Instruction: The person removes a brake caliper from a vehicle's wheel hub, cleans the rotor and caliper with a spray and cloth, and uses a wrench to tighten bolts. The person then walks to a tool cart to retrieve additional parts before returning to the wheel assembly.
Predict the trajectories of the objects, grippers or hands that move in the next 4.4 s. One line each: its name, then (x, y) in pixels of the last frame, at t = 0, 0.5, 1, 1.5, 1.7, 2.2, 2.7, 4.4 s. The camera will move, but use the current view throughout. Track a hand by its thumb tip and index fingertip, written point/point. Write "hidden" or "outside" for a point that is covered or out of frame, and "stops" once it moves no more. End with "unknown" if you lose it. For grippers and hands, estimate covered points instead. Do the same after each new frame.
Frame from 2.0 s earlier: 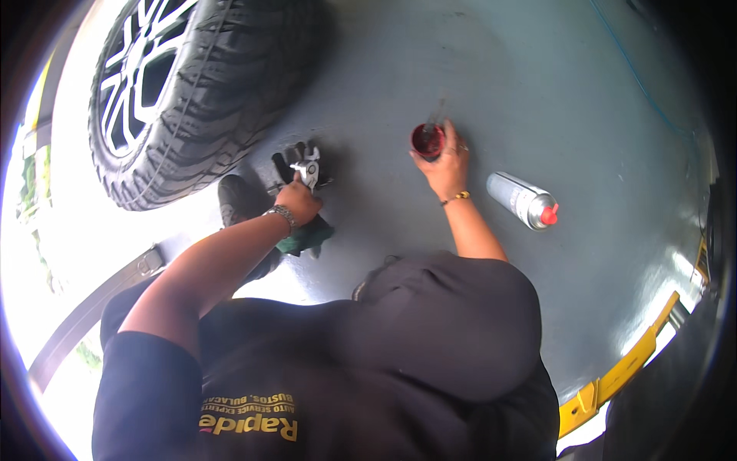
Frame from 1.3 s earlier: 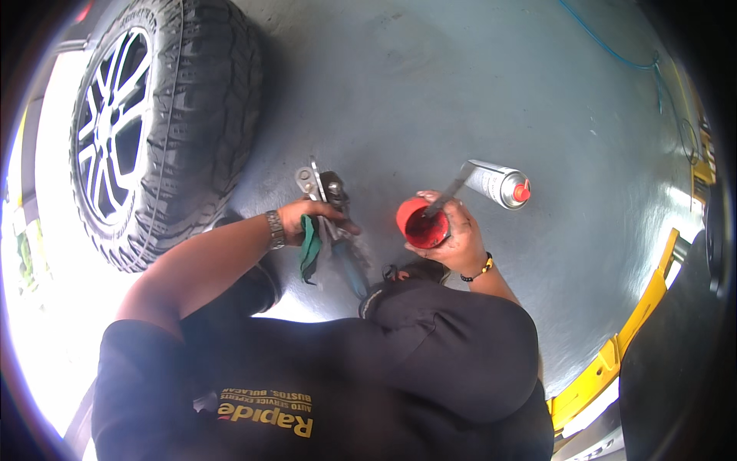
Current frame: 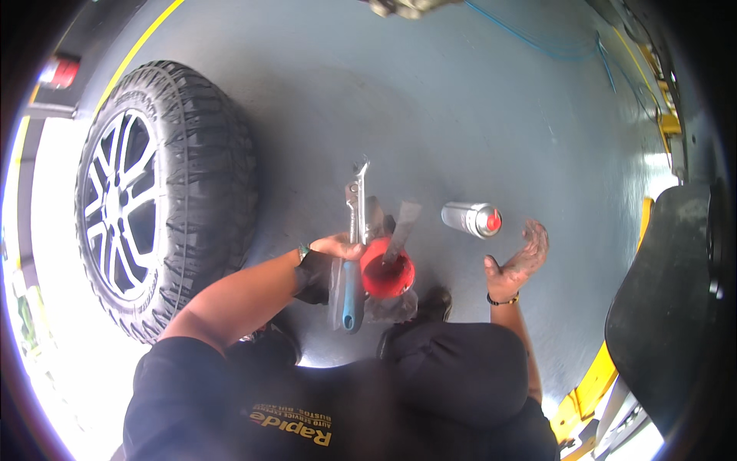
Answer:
red cup with metal strip: (387, 269) (249, 322) hidden hidden hidden hidden hidden hidden
silver spray can with red nozzle: (471, 219) (484, 225) (576, 386) hidden hidden (69, 367) hidden hidden
bundle of wrench and blue-handled ratchet: (355, 244) (207, 263) hidden hidden hidden hidden hidden hidden
green cloth: (313, 274) (173, 314) hidden hidden hidden hidden hidden hidden
left hand: (356, 249)/(393, 248) (205, 305)/(256, 277) unknown
right hand: (480, 251)/(543, 230) (474, 237)/(506, 210) (565, 403)/(632, 315) unknown

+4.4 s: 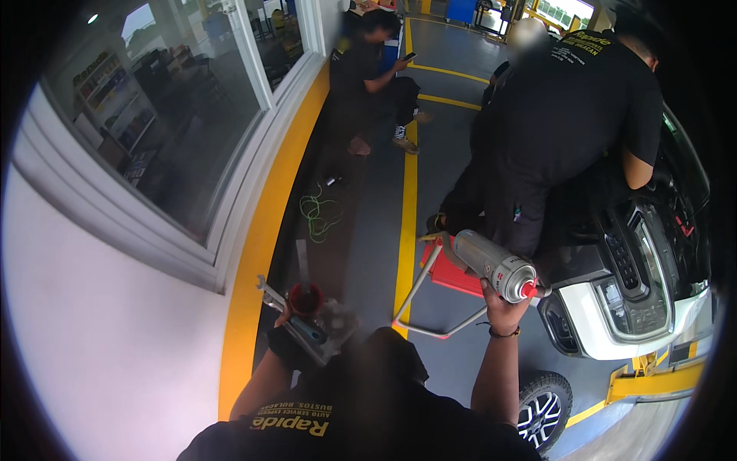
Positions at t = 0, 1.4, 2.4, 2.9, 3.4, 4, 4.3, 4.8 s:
red cup with metal strip: (304, 298) (423, 79) (454, 33) (430, 9) (388, 1) (386, 12) (385, 10) outside
silver spray can with red nozzle: (493, 265) hidden hidden (502, 78) (445, 27) (393, 27) stops
bundle of wrench and blue-handled ratchet: (288, 318) (410, 89) (446, 40) (421, 15) (386, 6) (385, 16) stops
green cloth: (288, 348) (394, 91) (440, 43) (423, 19) (394, 10) (397, 16) stops
left hand: (278, 312)/(307, 287) (422, 83)/(427, 94) (447, 37)/(455, 41) (422, 12)/(427, 16) (385, 2)/(383, 6) (386, 11)/(380, 20) stops
right hand: (480, 283)/(517, 259) (469, 152)/(484, 153) (495, 78)/(505, 77) (490, 63)/(499, 62) (440, 18)/(439, 14) (397, 12)/(387, 11) (384, 10)/(375, 9) (383, 6)/(372, 4)

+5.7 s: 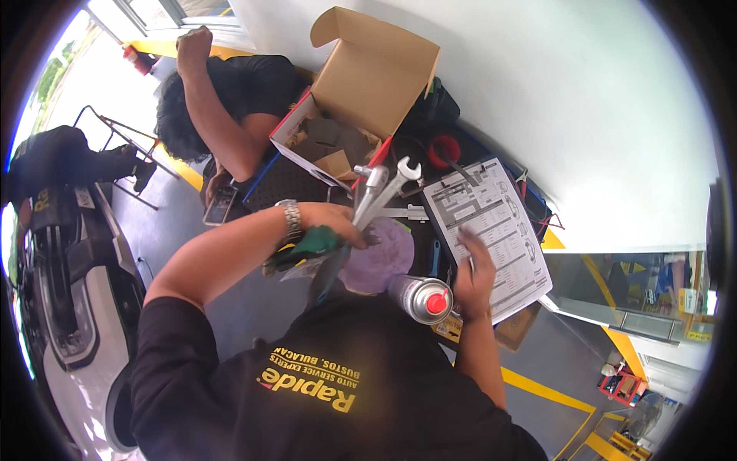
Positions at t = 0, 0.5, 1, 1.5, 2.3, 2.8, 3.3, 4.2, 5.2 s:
silver spray can with red nozzle: (421, 297) (417, 296) (459, 318) (433, 301) (440, 325) (445, 321) (411, 319) (256, 350) (189, 319)
bundle of wrench and blue-handled ratchet: (359, 221) (383, 214) (379, 226) (349, 252) (324, 196) (307, 213) (260, 261) hidden hidden
green cloth: (309, 245) (338, 242) (341, 248) (284, 264) (268, 168) (261, 176) (291, 292) (282, 432) (193, 344)
left hand: (365, 244)/(358, 240) (382, 232)/(364, 224) (375, 225)/(371, 205) (349, 265)/(368, 227) (310, 191)/(326, 182) (315, 204)/(324, 194) (256, 290)/(270, 286) (273, 440)/(270, 431) (197, 354)/(192, 347)
right hand: (459, 258)/(462, 234) (398, 319)/(421, 274) (435, 336)/(469, 298) (401, 329)/(425, 281) (397, 338)/(434, 303) (401, 337)/(437, 301) (353, 384)/(341, 317) (233, 379)/(209, 354) (184, 341)/(176, 346)

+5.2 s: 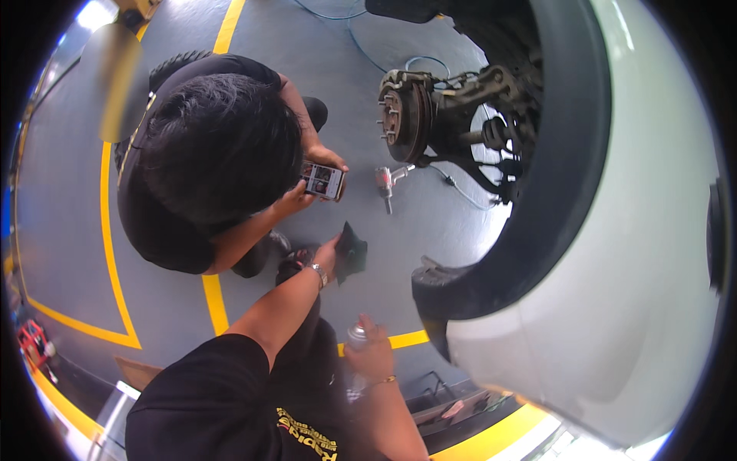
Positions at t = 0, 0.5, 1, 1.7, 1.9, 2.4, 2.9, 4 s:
silver spray can with red nozzle: (356, 360) (380, 346) (364, 334) (352, 348) (359, 283) (373, 175) (365, 134) (352, 187)
green cloth: (351, 251) (387, 188) (330, 217) (315, 210) (328, 189) (366, 135) (381, 129) (395, 148)
left hand: (339, 234)/(352, 242) (371, 174)/(384, 175) (320, 201)/(332, 205) (305, 196)/(319, 200) (311, 173)/(327, 175) (351, 125)/(365, 122) (368, 124)/(379, 119) (388, 137)/(399, 138)
right hand: (347, 343)/(361, 314) (371, 349)/(382, 317) (355, 330)/(369, 297) (343, 340)/(361, 307) (356, 269)/(382, 237) (365, 181)/(380, 156) (358, 144)/(366, 119) (345, 199)/(353, 170)

